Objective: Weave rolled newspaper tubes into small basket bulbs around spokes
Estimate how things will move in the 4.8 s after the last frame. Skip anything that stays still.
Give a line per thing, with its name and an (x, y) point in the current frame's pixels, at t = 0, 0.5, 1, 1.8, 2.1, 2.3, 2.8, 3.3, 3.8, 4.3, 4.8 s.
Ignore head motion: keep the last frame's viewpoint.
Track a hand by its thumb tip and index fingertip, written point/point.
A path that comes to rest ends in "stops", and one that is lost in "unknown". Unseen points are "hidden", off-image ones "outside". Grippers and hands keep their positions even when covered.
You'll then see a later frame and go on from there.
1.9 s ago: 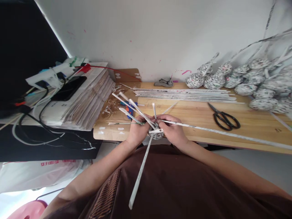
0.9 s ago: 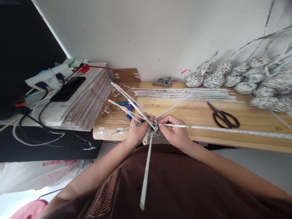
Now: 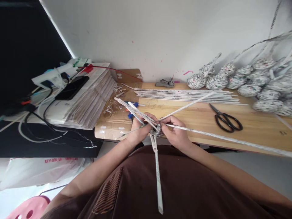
left hand: (160, 122)/(156, 121) (157, 117)/(155, 112) (157, 123)/(157, 114) (157, 121)/(155, 116) (157, 122)/(155, 119) (156, 120)/(154, 118) (154, 121)/(153, 119) (154, 121)/(155, 120) (154, 122)/(155, 120) (157, 122)/(156, 121) (155, 123)/(155, 123)
right hand: (160, 123)/(161, 124) (163, 118)/(161, 118) (158, 116)/(158, 118) (155, 116)/(156, 118) (157, 116)/(156, 118) (158, 115)/(161, 116) (156, 121)/(156, 121) (160, 116)/(161, 118) (160, 121)/(158, 121) (159, 122)/(157, 120) (158, 123)/(157, 122)

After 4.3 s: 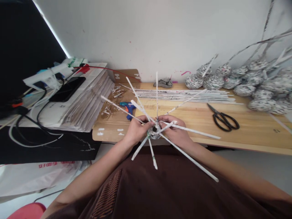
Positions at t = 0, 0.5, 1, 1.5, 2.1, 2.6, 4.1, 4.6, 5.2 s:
left hand: (157, 123)/(155, 122) (155, 124)/(155, 124) (155, 123)/(154, 124) (154, 122)/(153, 122) (155, 123)/(150, 123) (153, 124)/(153, 123) (152, 122)/(152, 121) (151, 123)/(154, 122) (152, 124)/(155, 123)
right hand: (159, 123)/(156, 121) (158, 123)/(157, 123) (154, 120)/(155, 120) (153, 121)/(154, 119) (153, 119)/(155, 121) (155, 122)/(158, 124) (156, 118)/(159, 120) (154, 121)/(156, 119) (155, 124)/(155, 123)

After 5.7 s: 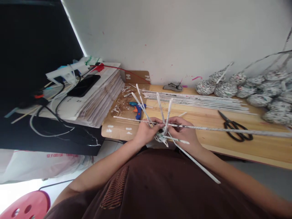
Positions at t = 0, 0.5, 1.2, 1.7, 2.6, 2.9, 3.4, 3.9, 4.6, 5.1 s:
woven newspaper basket bulb with spokes: (161, 134) (162, 135) (164, 133) (164, 132) (163, 125) (164, 126) (164, 127) (166, 127) (166, 128) (167, 129)
left hand: (164, 125)/(163, 125) (168, 125)/(164, 126) (166, 122)/(164, 124) (164, 122)/(162, 122) (163, 118)/(162, 119) (162, 120)/(162, 120) (162, 121)/(163, 120) (158, 129)/(161, 114) (166, 125)/(167, 120) (165, 122)/(165, 122)
right hand: (166, 125)/(164, 124) (166, 127)/(166, 127) (168, 124)/(169, 126) (167, 120)/(166, 122) (170, 123)/(167, 124) (166, 123)/(164, 122) (167, 121)/(167, 117) (168, 119)/(170, 120) (168, 120)/(168, 121) (171, 121)/(167, 123)

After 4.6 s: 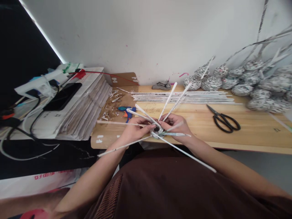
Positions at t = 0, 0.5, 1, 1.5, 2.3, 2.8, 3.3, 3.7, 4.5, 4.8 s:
right hand: (158, 122)/(159, 123) (161, 123)/(158, 126) (160, 123)/(161, 121) (159, 123)/(161, 123) (160, 126)/(160, 124) (160, 127)/(160, 125) (161, 129)/(164, 128) (159, 128)/(162, 128) stops

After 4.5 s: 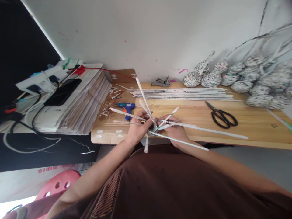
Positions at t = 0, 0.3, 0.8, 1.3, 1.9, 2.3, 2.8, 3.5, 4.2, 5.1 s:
woven newspaper basket bulb with spokes: (154, 129) (153, 129) (153, 129) (154, 128) (154, 128) (152, 127) (152, 127) (152, 129) (151, 131) (151, 135)
left hand: (156, 119)/(152, 116) (156, 119)/(155, 118) (155, 119)/(154, 118) (154, 120)/(154, 120) (149, 119)/(150, 118) (149, 119)/(151, 120) (150, 119)/(152, 116) (151, 120)/(152, 119) (151, 119)/(152, 121) (153, 126)/(153, 126)
right hand: (156, 122)/(159, 123) (156, 121)/(160, 125) (159, 121)/(162, 124) (159, 119)/(161, 123) (155, 123)/(162, 129) (157, 124)/(154, 116) (154, 120)/(155, 120) (153, 120)/(156, 117) (155, 122)/(158, 122) (153, 125)/(154, 124)

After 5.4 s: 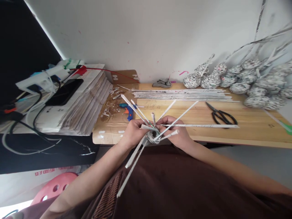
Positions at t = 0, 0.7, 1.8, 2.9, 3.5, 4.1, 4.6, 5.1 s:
woven newspaper basket bulb with spokes: (154, 135) (155, 135) (155, 127) (156, 124) (158, 126) (156, 129) (155, 124) (155, 126)
left hand: (156, 128)/(156, 126) (156, 125)/(153, 125) (154, 119)/(152, 119) (155, 117)/(153, 117) (155, 121)/(157, 119) (159, 118)/(158, 118) (155, 114)/(151, 116) (159, 113)/(153, 113)
right hand: (156, 126)/(157, 125) (157, 126)/(158, 126) (161, 122)/(162, 120) (157, 114)/(159, 116) (158, 117)/(159, 117) (159, 119)/(160, 118) (157, 117)/(161, 119) (157, 108)/(160, 108)

